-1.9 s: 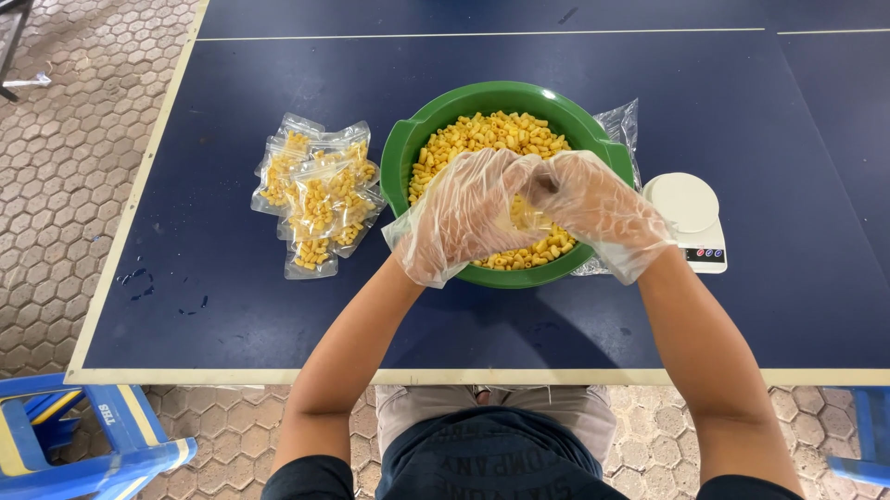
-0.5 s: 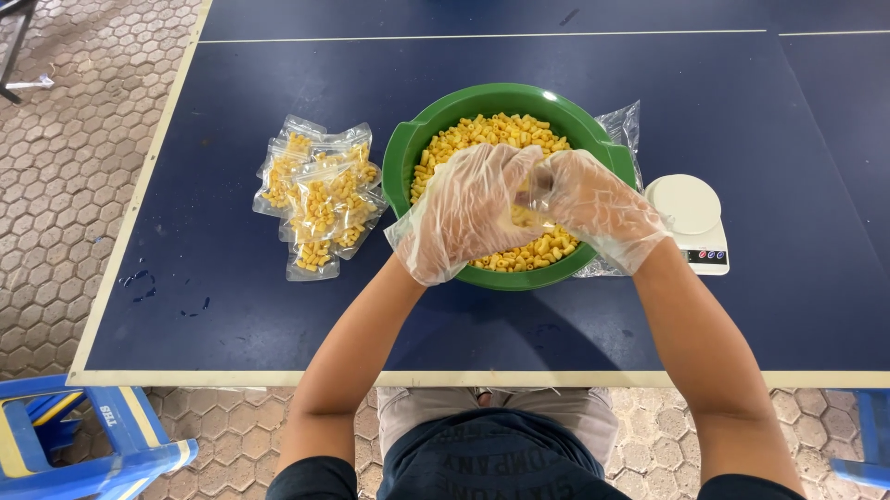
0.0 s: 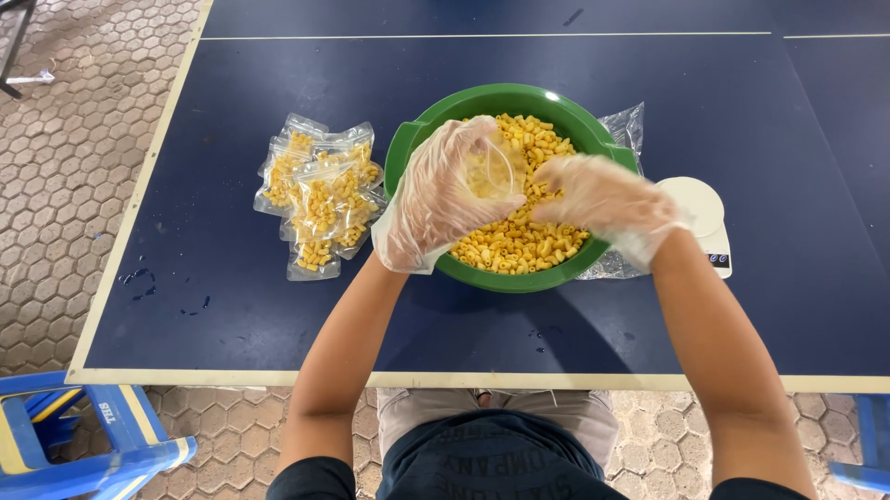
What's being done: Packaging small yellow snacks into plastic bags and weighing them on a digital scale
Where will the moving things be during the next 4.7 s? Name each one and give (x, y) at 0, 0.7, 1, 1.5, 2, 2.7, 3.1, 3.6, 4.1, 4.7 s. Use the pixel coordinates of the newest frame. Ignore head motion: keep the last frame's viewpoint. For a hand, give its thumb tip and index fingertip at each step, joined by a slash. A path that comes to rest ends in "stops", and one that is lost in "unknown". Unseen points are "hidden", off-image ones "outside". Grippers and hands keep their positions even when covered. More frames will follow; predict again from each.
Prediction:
small clear zip bag: (492, 169) (502, 165) (512, 167) (509, 164) (507, 161) (504, 157) (510, 172) stops
left hand: (523, 204)/(496, 119) (536, 190)/(504, 125) (536, 190)/(514, 136) (535, 185)/(515, 137) (535, 180)/(507, 126) (543, 188)/(502, 113) (545, 198)/(509, 131) (540, 190)/(512, 136) (536, 186)/(513, 142) (547, 185)/(516, 124)
right hand: (518, 204)/(525, 182) (522, 204)/(521, 197) (535, 123)/(542, 134) (518, 115)/(518, 131) (526, 124)/(512, 140) (490, 232)/(510, 195) (535, 145)/(536, 130) (545, 149)/(529, 152) (539, 119)/(531, 128) (505, 183)/(526, 157)

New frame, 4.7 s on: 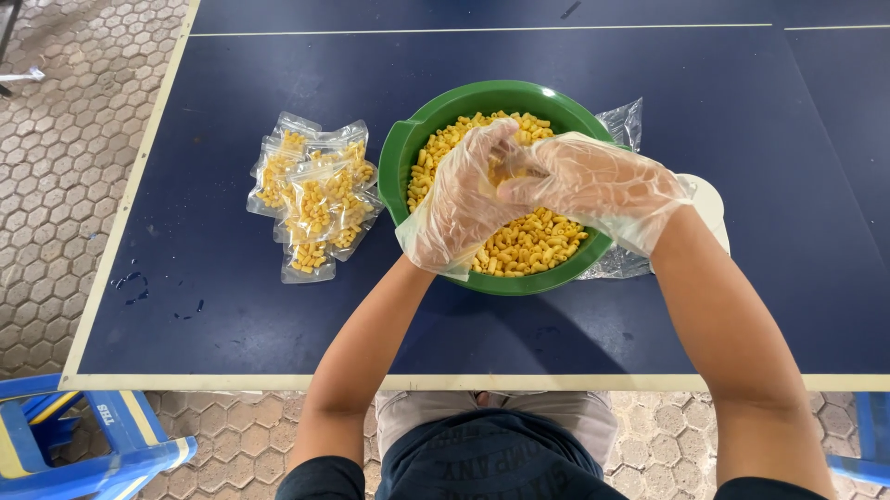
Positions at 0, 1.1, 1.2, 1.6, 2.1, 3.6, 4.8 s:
small clear zip bag: (506, 167) (490, 154) (491, 153) (497, 157) (508, 164) (493, 156) (490, 153)
left hand: (543, 187)/(510, 124) (527, 178)/(480, 110) (528, 177)/(479, 110) (538, 186)/(490, 115) (535, 186)/(511, 136) (522, 159)/(487, 109) (531, 171)/(479, 113)
right hand: (500, 186)/(521, 157) (506, 243)/(507, 221) (517, 249)/(510, 219) (500, 211)/(490, 191) (522, 138)/(515, 133) (495, 163)/(503, 158) (484, 200)/(498, 199)

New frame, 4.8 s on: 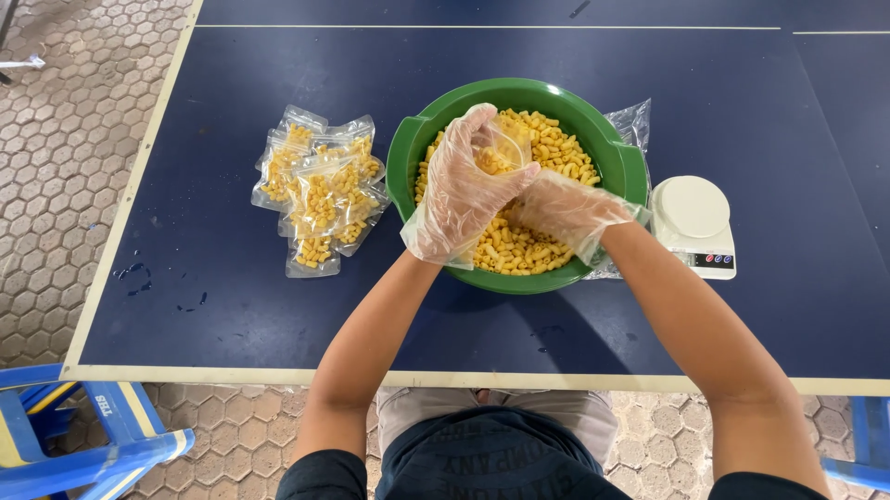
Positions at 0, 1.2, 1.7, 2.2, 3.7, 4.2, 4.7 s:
small clear zip bag: (501, 151) (507, 150) (515, 173) (511, 182) (522, 174) (535, 168) (740, 158)
left hand: (541, 170)/(490, 110) (539, 165)/(503, 112) (493, 131)/(496, 119) (512, 133)/(514, 126) (501, 130)/(502, 129) (501, 132)/(506, 132) (495, 171)/(490, 152)
right hand: (490, 198)/(504, 198) (530, 142)/(539, 143) (557, 137)/(550, 141) (546, 158)/(530, 163) (538, 143)/(530, 133) (559, 146)/(552, 154) (769, 127)/(765, 137)

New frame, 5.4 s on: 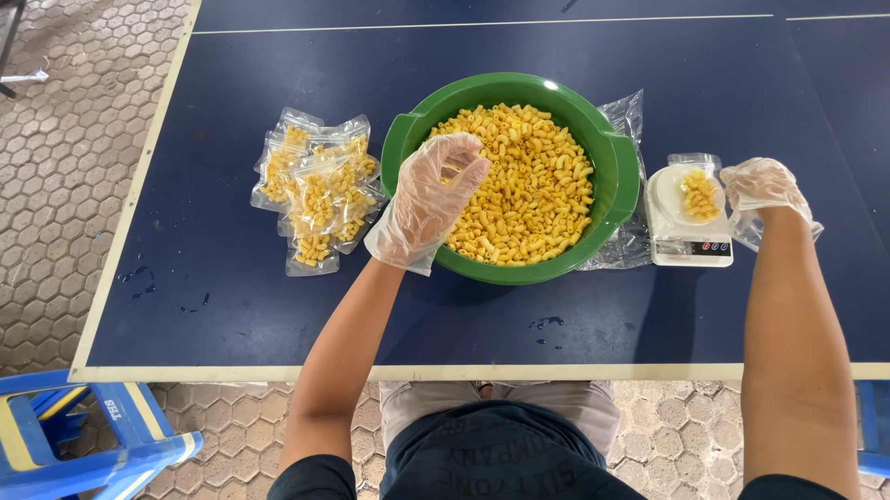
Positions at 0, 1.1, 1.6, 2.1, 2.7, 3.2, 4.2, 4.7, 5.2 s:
small clear zip bag: (697, 197) (697, 201) (690, 194) (682, 197) (723, 120) (527, 149) (475, 149) (478, 153) (478, 157)
left hand: (492, 164)/(479, 145) (486, 157)/(483, 145) (499, 160)/(484, 144) (501, 159)/(489, 145) (509, 157)/(505, 139) (568, 193)/(542, 99) (508, 182)/(474, 96) (516, 186)/(482, 100) (519, 188)/(485, 104)
right hand: (709, 146)/(714, 156) (685, 179)/(720, 191) (688, 160)/(703, 173) (702, 148)/(701, 159) (755, 117)/(740, 120) (519, 141)/(510, 141) (517, 176)/(520, 176) (491, 183)/(490, 191) (514, 192)/(510, 188)

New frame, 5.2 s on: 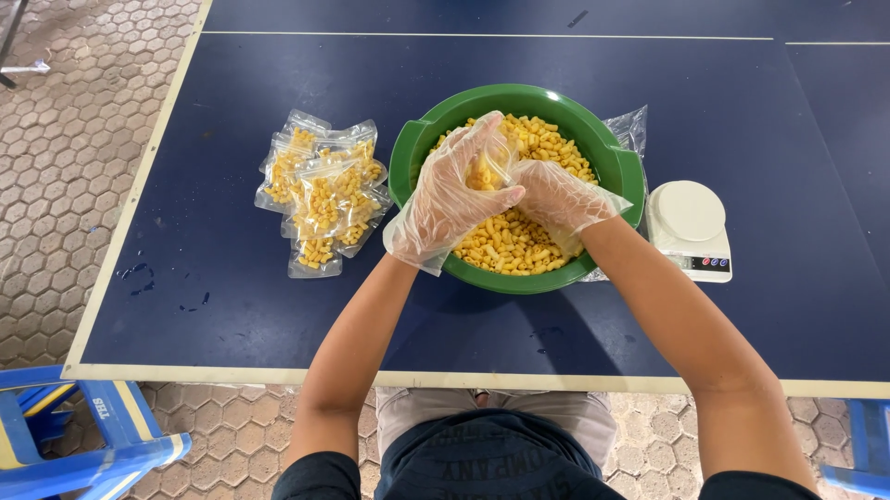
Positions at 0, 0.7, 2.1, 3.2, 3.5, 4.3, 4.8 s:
small clear zip bag: (489, 167) (514, 172) (516, 142) (704, 217) (704, 216) (700, 219) (693, 217)
left hand: (529, 198)/(498, 115) (538, 195)/(514, 121) (540, 163)/(492, 91) (506, 164)/(492, 134) (497, 163)/(492, 134) stops
right hand: (521, 201)/(516, 197) (539, 151)/(541, 154) (554, 133)/(546, 141) (733, 187)/(730, 194) (724, 175)/(744, 197) (678, 188)/(728, 181) (684, 184)/(722, 167)

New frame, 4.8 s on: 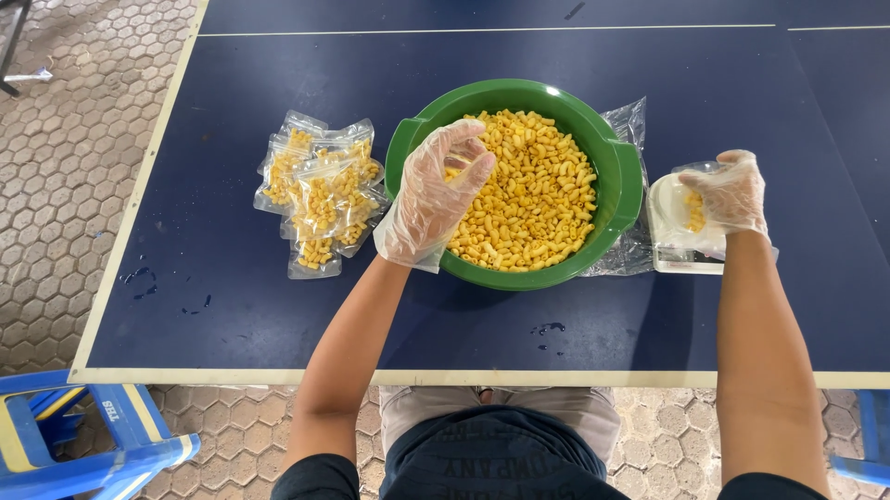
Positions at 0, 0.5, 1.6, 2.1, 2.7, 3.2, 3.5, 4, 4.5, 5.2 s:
small clear zip bag: (693, 210) (719, 195) (501, 146) (503, 166) (507, 169) (506, 165) (512, 192) (515, 205) (512, 214) (508, 220)
left hand: (488, 157)/(482, 128) (501, 161)/(496, 133) (535, 180)/(498, 132) (530, 191)/(501, 138) (535, 194)/(507, 145) (536, 191)/(510, 147) (508, 158)/(513, 149) (510, 161)/(517, 168) (508, 167)/(511, 170) (514, 177)/(515, 178)
right hand: (682, 176)/(720, 158) (752, 171)/(756, 162) (502, 158)/(518, 132) (511, 177)/(528, 164) (498, 178)/(515, 169) (510, 180)/(526, 184) (524, 170)/(528, 160) (519, 174)/(519, 160) (518, 174)/(509, 171) (524, 180)/(520, 182)

